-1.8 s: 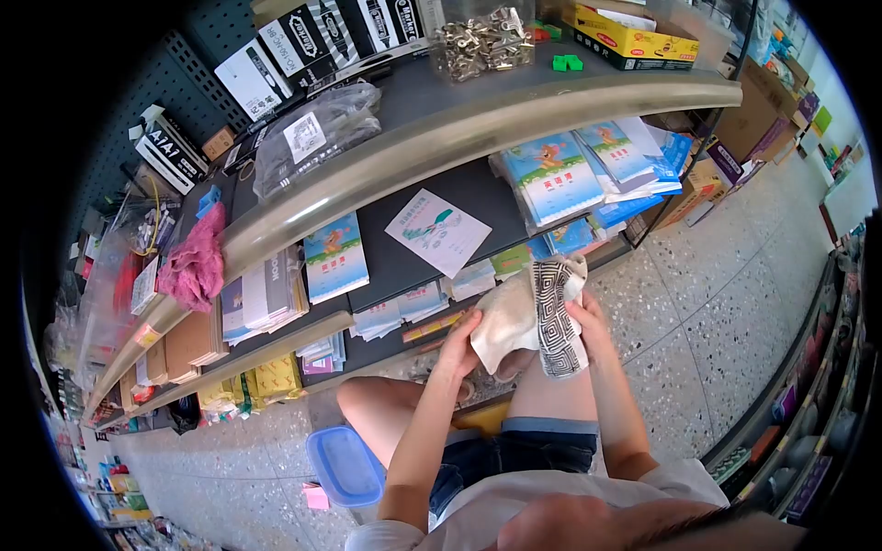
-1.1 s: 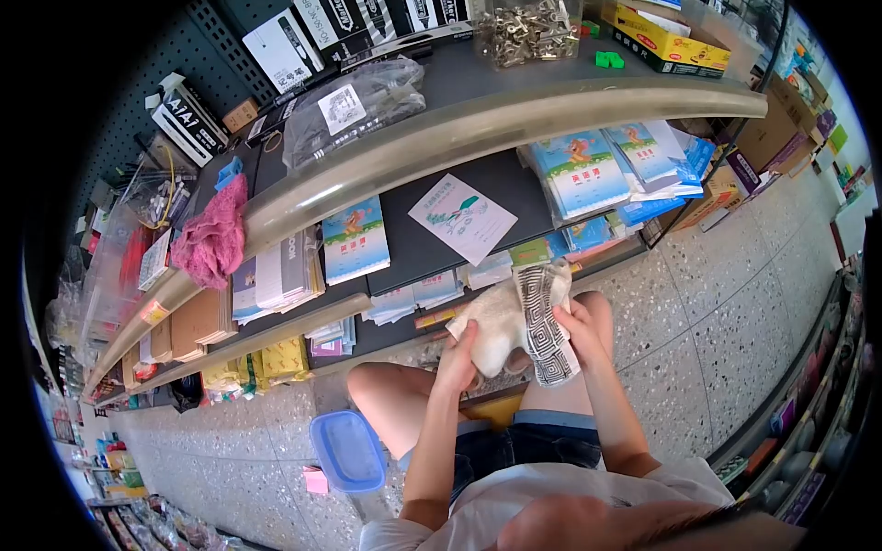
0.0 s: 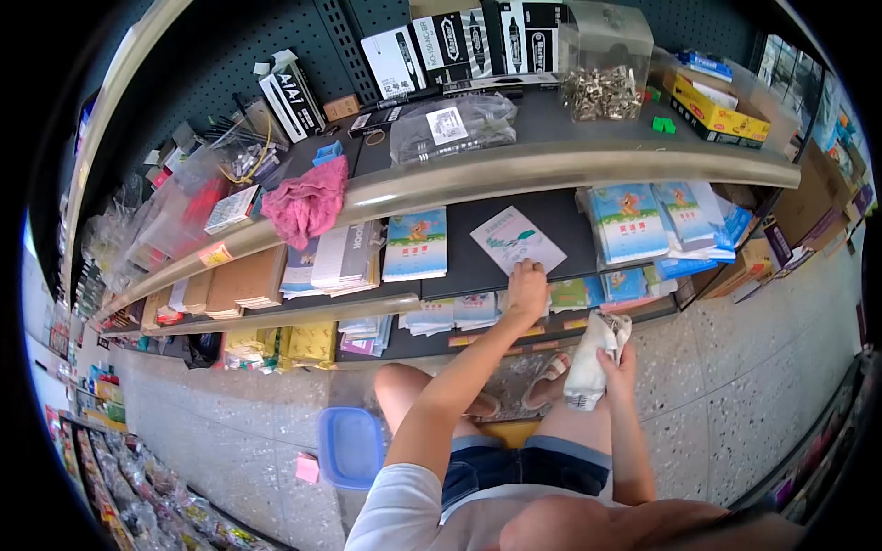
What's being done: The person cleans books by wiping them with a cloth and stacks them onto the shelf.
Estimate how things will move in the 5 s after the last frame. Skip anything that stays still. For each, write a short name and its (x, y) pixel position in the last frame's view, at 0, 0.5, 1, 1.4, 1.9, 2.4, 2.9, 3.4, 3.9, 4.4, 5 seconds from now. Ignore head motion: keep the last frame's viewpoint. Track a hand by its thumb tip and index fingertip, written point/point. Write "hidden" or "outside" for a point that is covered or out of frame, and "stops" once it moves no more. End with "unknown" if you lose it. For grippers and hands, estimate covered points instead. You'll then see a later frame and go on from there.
cream cloth with black pattern: (594, 358) (588, 358) (588, 367) (560, 353) (499, 294) (545, 242) (460, 290) (479, 266) (493, 276) (473, 281) (478, 262)
white booklet with green illustration: (518, 241) (519, 243) (501, 220) (489, 264) (493, 259) (491, 263) (495, 253) (493, 271) (493, 263) (497, 259) (487, 282)
left hand: (546, 285)/(536, 269) (536, 281)/(531, 276) (483, 246)/(484, 245) (475, 302)/(477, 298) (488, 304)/(495, 301) (491, 300)/(498, 307) (469, 294)/(478, 296) (472, 294)/(481, 299) (471, 296)/(480, 300) (471, 295)/(481, 302) (462, 293)/(473, 306)
right hand: (598, 351)/(609, 332) (591, 356)/(601, 336) (591, 361)/(602, 341) (560, 350)/(576, 323) (509, 296)/(493, 278) (537, 235)/(539, 216) (469, 288)/(447, 270) (483, 268)/(463, 252) (493, 274)/(467, 259) (480, 277)/(453, 260) (485, 263)/(464, 248)

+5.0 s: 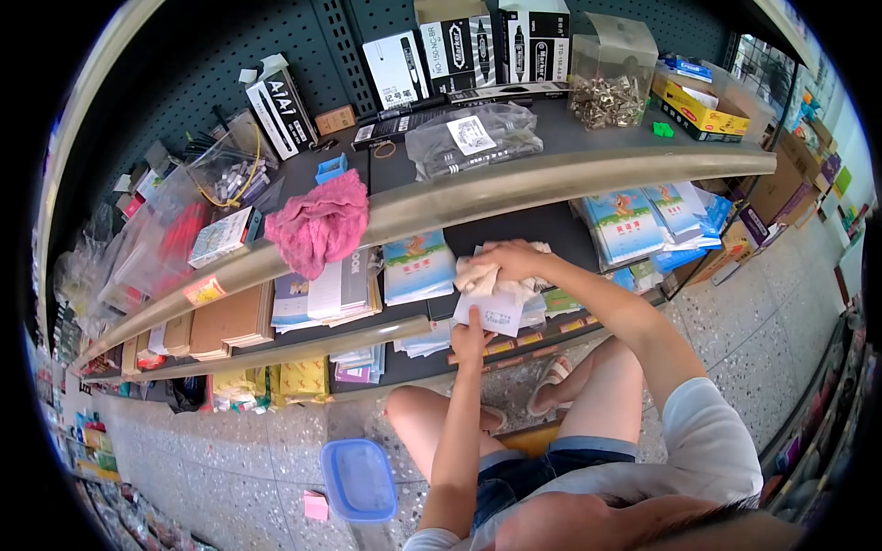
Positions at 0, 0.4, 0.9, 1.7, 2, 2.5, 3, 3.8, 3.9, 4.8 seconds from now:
cream cloth with black pattern: (488, 275) (519, 270) (499, 269) (553, 253) (514, 308) (552, 275) (551, 293) (597, 355) (596, 353) (484, 269)
white booklet with green illustration: (495, 295) (498, 293) (499, 293) (500, 280) (507, 263) (504, 271) (502, 268) (507, 270) (510, 266) (417, 265)
left hand: (473, 309)/(484, 321) (471, 315)/(478, 323) (474, 319)/(481, 328) (482, 315)/(487, 322) (499, 306)/(506, 311) (485, 311)/(494, 312) (484, 312)/(493, 310) (533, 308)/(534, 293) (528, 298)/(530, 285) (391, 290)/(388, 294)
right hand: (495, 276)/(472, 263) (518, 263)/(499, 244) (503, 274)/(483, 255) (553, 259)/(550, 237) (522, 304)/(510, 277) (566, 287)/(562, 254) (561, 302)/(558, 271) (602, 348)/(607, 327) (602, 346)/(607, 325) (492, 273)/(488, 248)

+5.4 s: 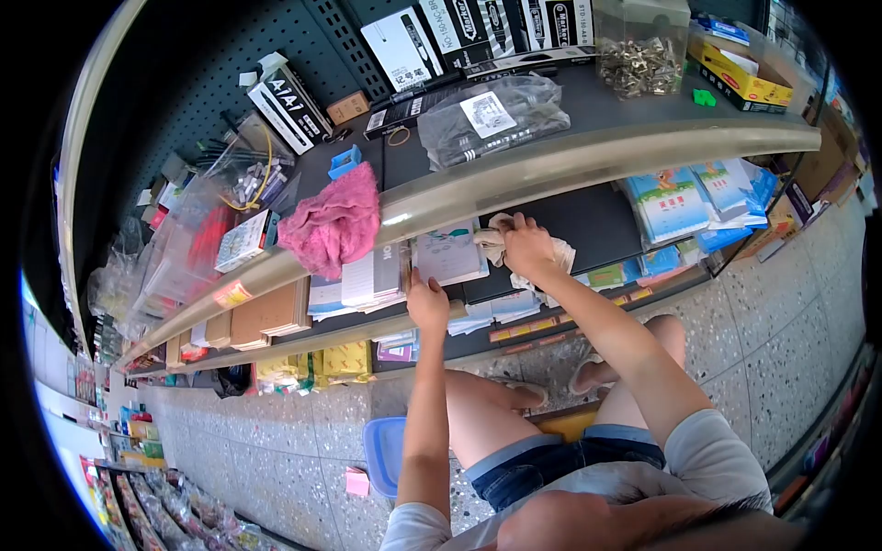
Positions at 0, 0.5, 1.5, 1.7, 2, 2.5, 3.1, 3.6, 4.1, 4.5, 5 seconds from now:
cream cloth with black pattern: (507, 248) (507, 248) (504, 250) (501, 250) (502, 247) (501, 247) (499, 247) (511, 248) (649, 313) (682, 328) (681, 331)
white booklet with green illustration: (449, 253) (450, 256) (449, 243) (453, 243) (451, 246) (303, 294) (333, 290) stops
left hand: (431, 282)/(413, 269) (427, 275)/(415, 259) (425, 270)/(418, 268) (425, 270)/(417, 266) (423, 266)/(420, 259) (282, 307)/(283, 305) (319, 301)/(312, 296) (385, 304)/(366, 291) (608, 259)/(606, 250) (667, 236)/(640, 231) (635, 225)/(625, 224)
right hand: (510, 243)/(510, 231) (508, 249)/(502, 233) (511, 256)/(494, 226) (511, 256)/(495, 226) (512, 256)/(495, 227) (511, 258)/(494, 227) (509, 258)/(491, 228) (517, 259)/(502, 225) (655, 313)/(671, 284) (684, 331)/(701, 306) (684, 332)/(702, 309)

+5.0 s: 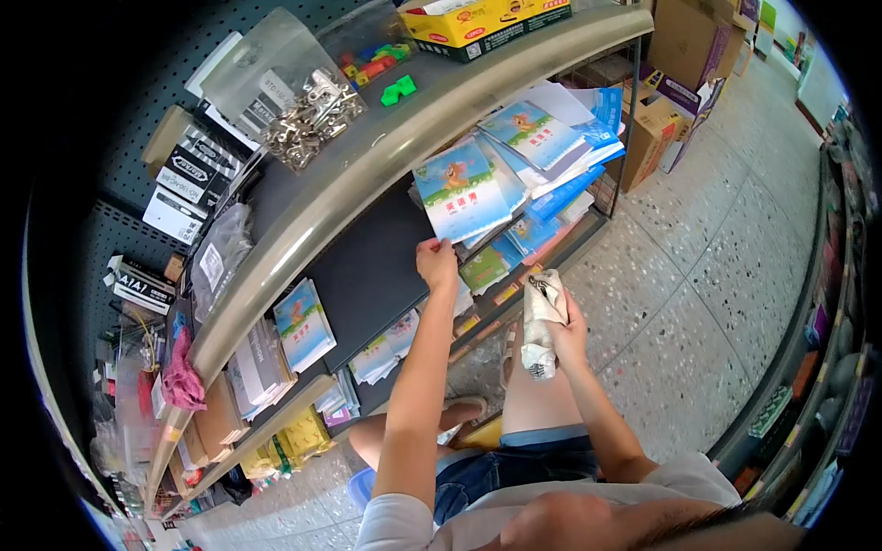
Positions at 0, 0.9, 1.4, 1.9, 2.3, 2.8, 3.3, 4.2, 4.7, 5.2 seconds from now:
cream cloth with black pattern: (542, 321) (436, 365) (365, 319) (355, 294) (411, 227) (376, 283) (376, 282) (365, 347) (424, 297) (371, 321)
blue cartoon-cover exercise book: (462, 191) (362, 300) (353, 305) (369, 307) (366, 300) (367, 309) (367, 301) (370, 293) (367, 297) (360, 291)
left hand: (447, 237)/(439, 240) (435, 376)/(434, 370) (383, 358)/(365, 350) (381, 355)/(362, 338) (383, 358)/(362, 338) (378, 355)/(365, 337) (382, 357)/(368, 338) (374, 358)/(366, 344) (368, 361)/(354, 340) (374, 361)/(360, 345)
right hand: (546, 321)/(561, 287) (438, 366)/(436, 333) (384, 318)/(347, 305) (351, 302)/(337, 295) (367, 236)/(360, 224) (371, 289)/(353, 280) (384, 288)/(356, 270) (370, 346)/(357, 321) (437, 308)/(426, 276) (366, 323)/(344, 324)

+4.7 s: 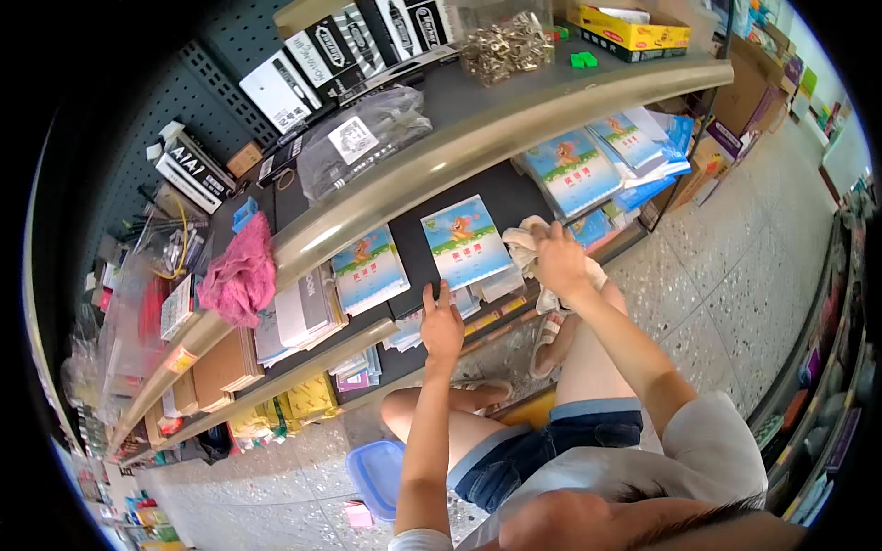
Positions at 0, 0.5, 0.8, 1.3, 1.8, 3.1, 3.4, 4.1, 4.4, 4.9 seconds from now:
cream cloth with black pattern: (532, 248) (470, 264) (470, 212) (508, 241) (594, 259) (508, 258) (453, 280) (483, 200) (460, 252) (519, 197)
left hand: (450, 308)/(441, 283) (454, 310)/(443, 290) (454, 309)/(442, 289) (511, 282)/(489, 262) (523, 285)/(514, 272) (448, 312)/(437, 305) (447, 312)/(443, 304) (446, 300)/(441, 289) stops
right hand: (543, 261)/(539, 228) (464, 265)/(437, 263) (422, 206)/(425, 193) (506, 237)/(497, 213) (606, 245)/(590, 244) (522, 267)/(508, 236) (462, 282)/(433, 266) (429, 196)/(426, 185) (450, 264)/(424, 251) (478, 184)/(479, 176)

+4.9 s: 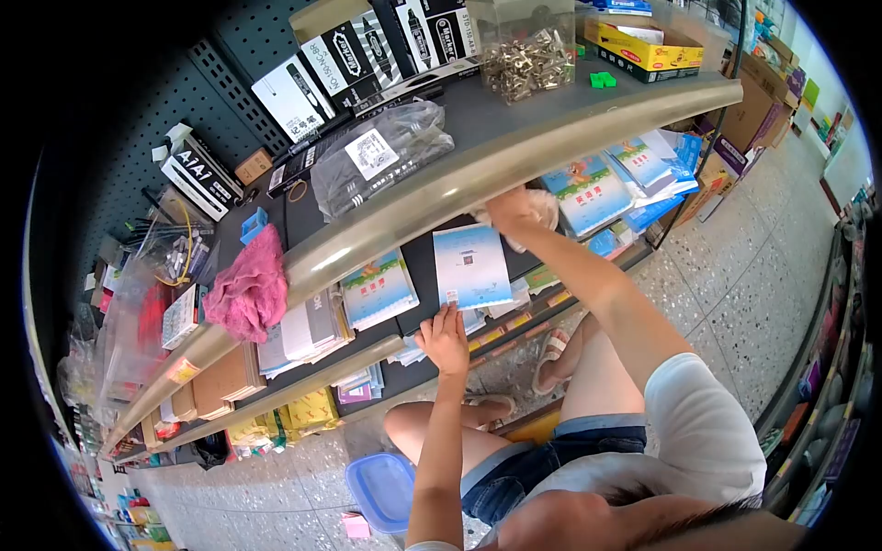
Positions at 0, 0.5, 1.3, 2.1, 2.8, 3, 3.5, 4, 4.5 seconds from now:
cream cloth with black pattern: (531, 215) (469, 309) (501, 246) (513, 259) (480, 236) (456, 256) (475, 302) (470, 275) (469, 268)
blue cartoon-cover exercise book: (471, 266) (461, 257) (462, 266) (437, 287) (383, 370) (382, 336) (384, 292) (376, 285) (377, 287)
left hand: (458, 315)/(453, 307) (458, 323)/(453, 317) (494, 310)/(489, 294) (412, 328)/(410, 318) (348, 403)/(346, 401) (346, 373)/(351, 367) (367, 333)/(371, 333) (362, 312)/(357, 313) (365, 315)/(361, 312)
right hand: (489, 201)/(491, 192) (473, 304)/(465, 281) (490, 246)/(472, 237) (520, 262)/(494, 252) (450, 223)/(446, 207) (457, 261)/(439, 251) (469, 293)/(458, 272) (441, 276)/(442, 262) (436, 274)/(437, 261)

